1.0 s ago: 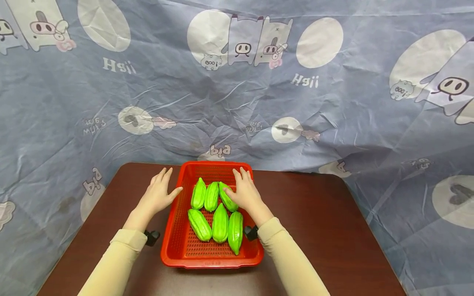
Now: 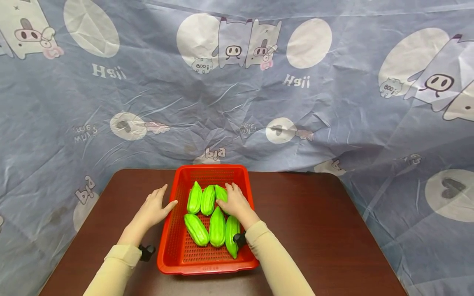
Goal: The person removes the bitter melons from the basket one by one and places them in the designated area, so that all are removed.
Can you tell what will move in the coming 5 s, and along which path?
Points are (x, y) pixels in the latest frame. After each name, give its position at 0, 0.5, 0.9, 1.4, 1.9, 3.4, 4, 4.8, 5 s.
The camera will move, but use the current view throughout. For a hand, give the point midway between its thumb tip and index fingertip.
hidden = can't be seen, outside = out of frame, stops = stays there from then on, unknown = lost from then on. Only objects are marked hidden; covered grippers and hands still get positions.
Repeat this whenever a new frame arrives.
green bitter melon: (221, 196) (223, 197) (222, 197) (222, 197) (225, 192) (263, 181) (261, 193) (260, 197) (261, 198)
right hand: (227, 192) (229, 197) (229, 199) (230, 200) (231, 195) (270, 184) (269, 197) (269, 202) (268, 201)

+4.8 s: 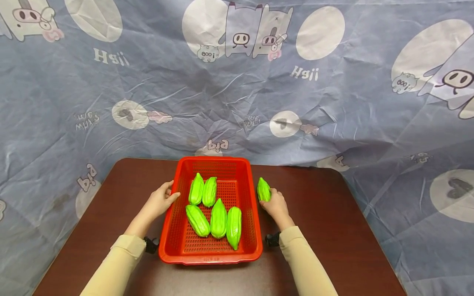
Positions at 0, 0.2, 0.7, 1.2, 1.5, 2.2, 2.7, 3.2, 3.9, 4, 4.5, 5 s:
green bitter melon: (210, 192) (210, 192) (210, 192) (210, 192) (210, 192) (210, 192) (210, 193) (210, 193) (210, 193) (211, 191) (214, 182) (225, 173)
right hand: (271, 196) (271, 196) (273, 190) (258, 173) (244, 169) (217, 179) (216, 186) (217, 193) (217, 193) (218, 192) (222, 183) (233, 173)

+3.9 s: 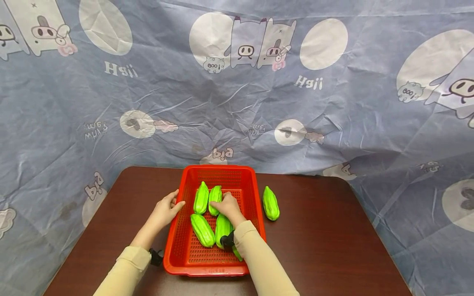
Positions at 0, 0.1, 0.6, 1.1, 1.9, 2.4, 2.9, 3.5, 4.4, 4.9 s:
green bitter melon: (215, 201) (216, 199) (219, 190) (230, 180) (263, 173) (281, 182) (284, 195) (285, 202) stops
right hand: (221, 201) (222, 200) (227, 190) (237, 181) (271, 177) (288, 184) (293, 197) (293, 204) (292, 203) (292, 193)

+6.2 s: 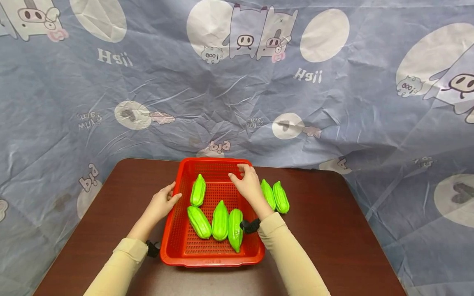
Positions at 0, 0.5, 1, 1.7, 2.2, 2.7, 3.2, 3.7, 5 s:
green bitter melon: (198, 191) (198, 191) (198, 191) (198, 190) (199, 189) (199, 189) (200, 187) (204, 179) (265, 163)
right hand: (238, 170) (223, 173) (212, 178) (204, 186) (203, 193) (204, 195) (205, 195) (212, 185) (273, 169)

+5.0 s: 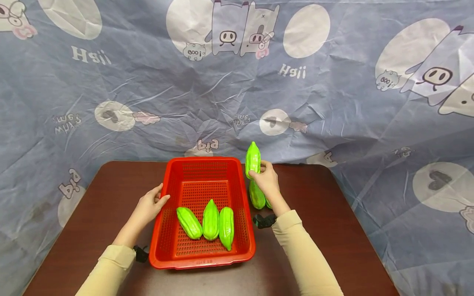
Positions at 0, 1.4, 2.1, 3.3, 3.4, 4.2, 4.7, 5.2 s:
green bitter melon: (253, 160) (285, 183) (282, 192) stops
right hand: (261, 166) (293, 187) (292, 197) (292, 191) (292, 189) (275, 170) (256, 172) (238, 180)

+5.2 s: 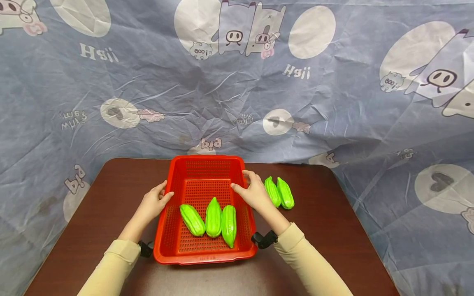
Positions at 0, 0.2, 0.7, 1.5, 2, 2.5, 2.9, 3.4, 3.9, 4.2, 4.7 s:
green bitter melon: (229, 224) (229, 224) (229, 224) (229, 224) (230, 227) (230, 226) (228, 220) (227, 206) (243, 190) (257, 185) (270, 194)
right hand: (242, 178) (237, 184) (232, 193) (231, 203) (231, 210) (232, 217) (233, 210) (231, 195) (248, 178) (263, 173) (276, 181)

